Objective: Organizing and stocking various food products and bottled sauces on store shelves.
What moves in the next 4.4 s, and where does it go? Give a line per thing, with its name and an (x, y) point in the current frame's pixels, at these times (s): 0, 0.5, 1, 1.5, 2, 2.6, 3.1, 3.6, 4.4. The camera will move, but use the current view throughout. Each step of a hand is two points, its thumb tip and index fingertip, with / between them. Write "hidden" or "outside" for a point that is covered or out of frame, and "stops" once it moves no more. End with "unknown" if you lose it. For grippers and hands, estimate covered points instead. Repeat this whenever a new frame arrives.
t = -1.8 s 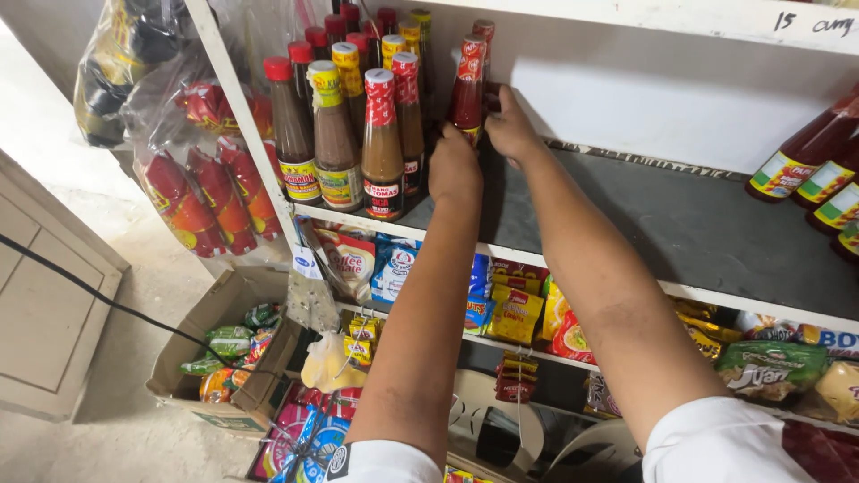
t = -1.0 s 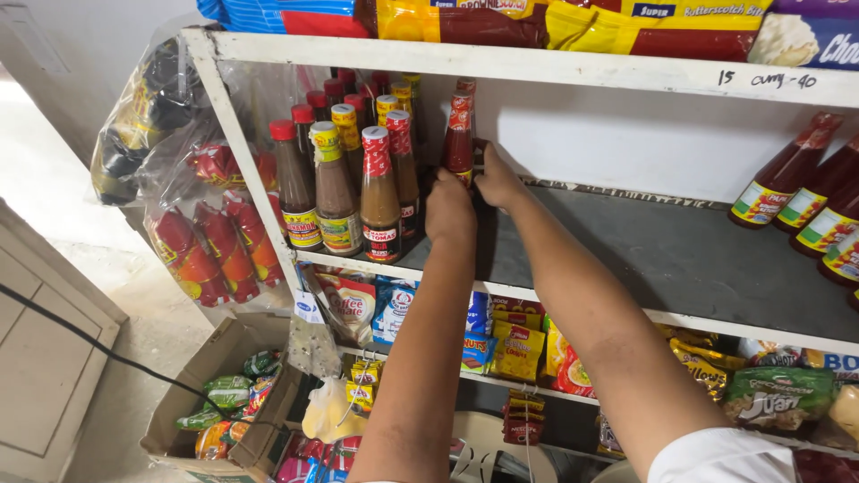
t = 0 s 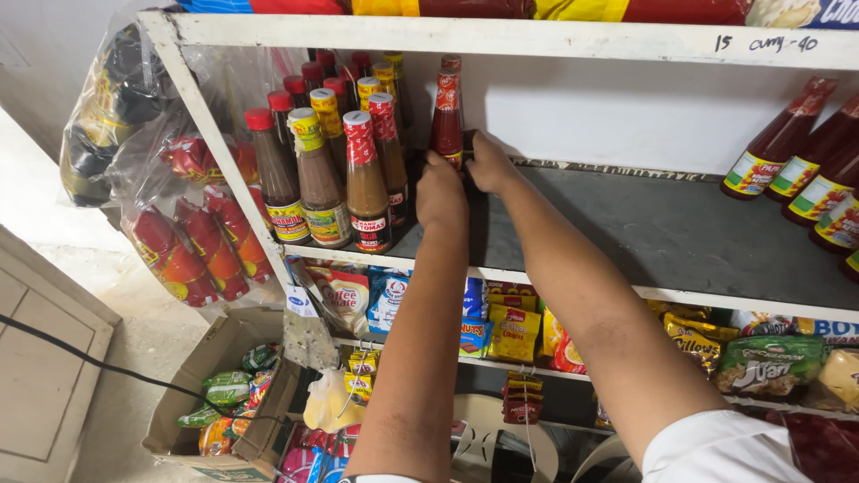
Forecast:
red ketchup bottle: (447, 125) (463, 128) (484, 126) stops
red ketchup bottle: (772, 145) (772, 145) (772, 145) (783, 131) (751, 128) (537, 152) (461, 151) stops
left hand: (459, 172)/(435, 164) (478, 178)/(438, 168) (760, 165)/(719, 157) (758, 156)/(733, 141) (735, 151)/(701, 140) (528, 172)/(511, 165) (465, 196)/(445, 179) (471, 210)/(447, 182) (470, 207)/(451, 179)
right hand: (468, 159)/(463, 136) (492, 168)/(502, 135) (742, 164)/(823, 133) (781, 151)/(813, 137) (738, 169)/(763, 145) (536, 191)/(552, 163) (470, 196)/(479, 160) (471, 203)/(471, 174) (471, 198)/(476, 168)

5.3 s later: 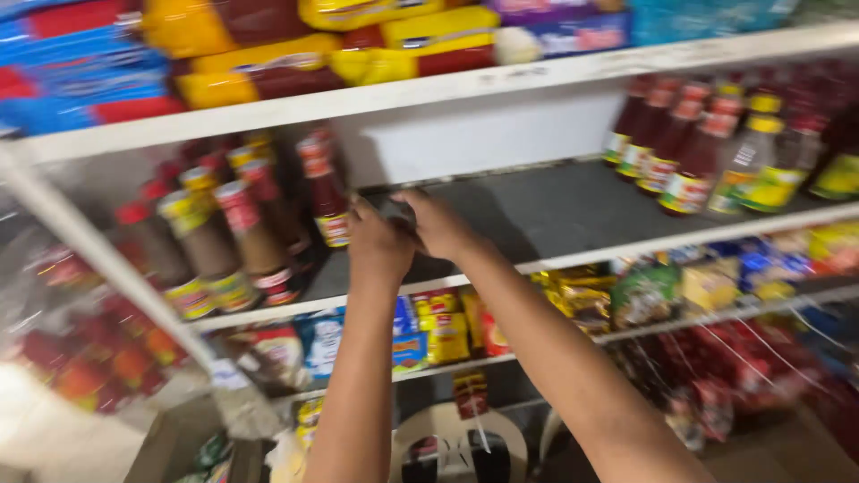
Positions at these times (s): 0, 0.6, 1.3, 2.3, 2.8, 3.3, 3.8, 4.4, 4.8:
red ketchup bottle: (698, 161) (696, 143) (655, 144) (319, 185) (313, 187) (317, 190) (311, 199) stops
red ketchup bottle: (670, 144) (670, 144) (670, 144) (670, 144) (670, 144) (670, 144) (670, 144) (699, 120) (688, 122)
left hand: (398, 224)/(346, 191) (680, 173)/(665, 152) (644, 185)/(629, 158) (320, 226)/(308, 204) (320, 232)/(300, 212) (324, 233)/(315, 221) (489, 189)/(448, 152) (673, 158)/(659, 149) (671, 164)/(648, 144)
right hand: (401, 226)/(395, 197) (717, 191)/(743, 154) (669, 192)/(694, 171) (336, 227)/(346, 194) (332, 228)/(341, 198) (334, 228)/(345, 202) (497, 176)/(523, 143) (649, 177)/(715, 136) (653, 184)/(688, 153)

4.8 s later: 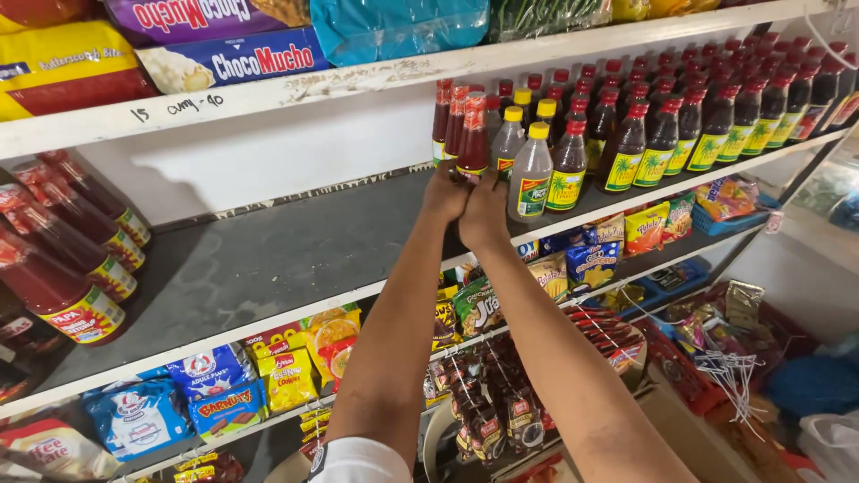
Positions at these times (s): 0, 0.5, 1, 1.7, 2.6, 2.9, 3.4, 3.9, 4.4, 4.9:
red ketchup bottle: (472, 141) (346, 181) (162, 213) (133, 203) (107, 208) stops
red ketchup bottle: (455, 129) (455, 129) (455, 129) (455, 129) (455, 129) (455, 129) (443, 133) (409, 152) (226, 201) (132, 225)
left hand: (478, 179)/(459, 162) (353, 206)/(339, 196) (215, 247)/(195, 237) (214, 236)/(195, 223) (226, 243)/(197, 244) (326, 206)/(316, 188) (436, 168)/(425, 159) (410, 179)/(393, 172) (243, 230)/(224, 221) (180, 261)/(166, 262)
right hand: (463, 201)/(485, 168) (375, 219)/(379, 192) (220, 252)/(217, 213) (209, 199)/(212, 209) (225, 211)/(232, 221) (333, 185)/(352, 150) (430, 187)/(454, 157) (422, 192)/(428, 172) (254, 237)/(258, 215) (191, 246)/(188, 231)

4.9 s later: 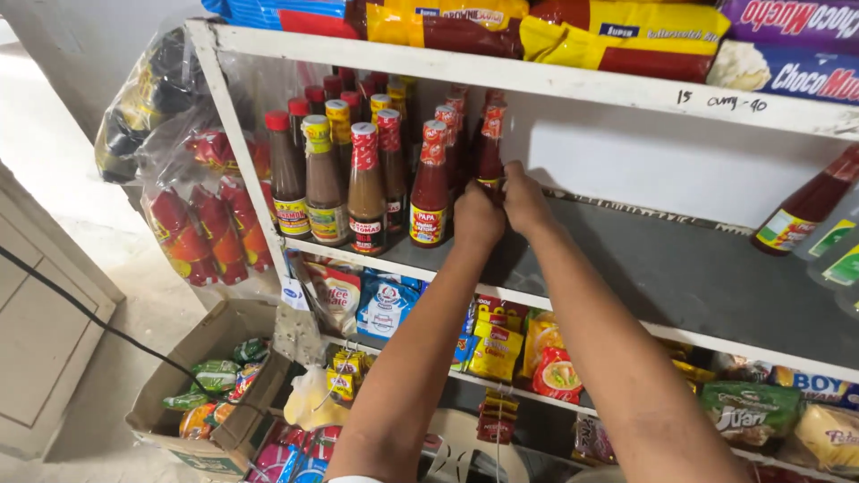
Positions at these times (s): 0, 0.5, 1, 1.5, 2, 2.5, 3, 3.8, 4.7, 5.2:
red ketchup bottle: (803, 208) (803, 208) (803, 208) (807, 190) (777, 187) (739, 186) (544, 173) (469, 158) (472, 103) (472, 103)
brown Mang Tomas sauce bottle: (366, 190) (366, 190) (366, 190) (366, 190) (366, 190) (366, 190) (366, 190) (366, 190) (338, 178) (347, 167)
left hand: (495, 199)/(482, 193) (501, 191)/(488, 189) (642, 209)/(634, 201) (760, 213)/(736, 201) (764, 210)/(744, 185) (719, 207)/(696, 187) (537, 203)/(519, 184) (482, 220)/(454, 185) (361, 211)/(327, 185) (341, 218)/(331, 181)
right hand: (501, 188)/(505, 175) (511, 155)/(500, 168) (677, 205)/(711, 185) (794, 214)/(769, 210) (787, 214)/(767, 215) (732, 221)/(761, 204) (540, 215)/(550, 197) (487, 185)/(483, 193) (365, 203)/(377, 193) (353, 209)/(377, 168)

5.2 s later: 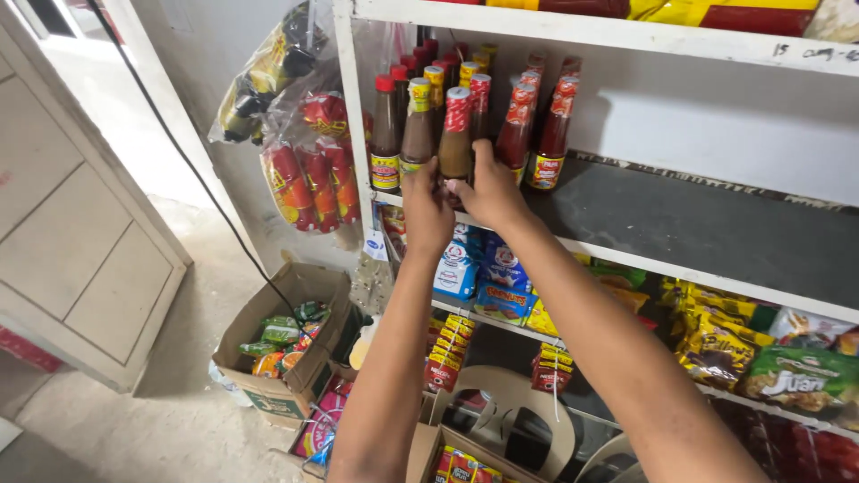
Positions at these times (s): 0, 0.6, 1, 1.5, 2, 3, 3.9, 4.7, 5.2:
brown Mang Tomas sauce bottle: (455, 145) (564, 148) (567, 144) (558, 151) (568, 152) (541, 144) stops
brown Mang Tomas sauce bottle: (479, 110) (479, 110) (479, 110) (475, 126) (468, 131) (453, 144) stops
left hand: (437, 193)/(431, 159) (536, 183)/(535, 156) (530, 179)/(530, 158) (491, 129)/(466, 115) (491, 135)/(465, 116) (541, 194)/(490, 148) (533, 202)/(481, 149) (527, 199)/(484, 148) (525, 201)/(498, 150)
right hand: (448, 185)/(472, 147) (547, 183)/(574, 148) (547, 181)/(572, 150) (534, 195)/(568, 161) (534, 200)/(562, 174) (577, 107)/(550, 114) (552, 106)/(532, 100) (568, 111)/(541, 113) (578, 125)/(549, 128)

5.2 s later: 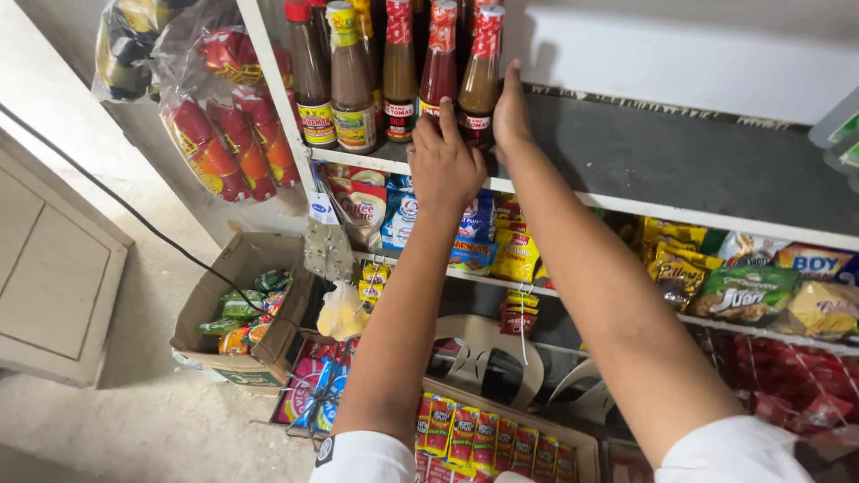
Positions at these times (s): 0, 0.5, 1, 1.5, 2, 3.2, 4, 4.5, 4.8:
left hand: (471, 151)/(437, 96) (598, 320)/(604, 287) (543, 444)/(540, 431) outside (502, 466)/(488, 456) outside outside outside (781, 456)/(758, 421)
right hand: (521, 65)/(493, 71) (696, 312)/(675, 281) outside/(790, 482) outside outside outside outside outside (850, 475)/(839, 453)

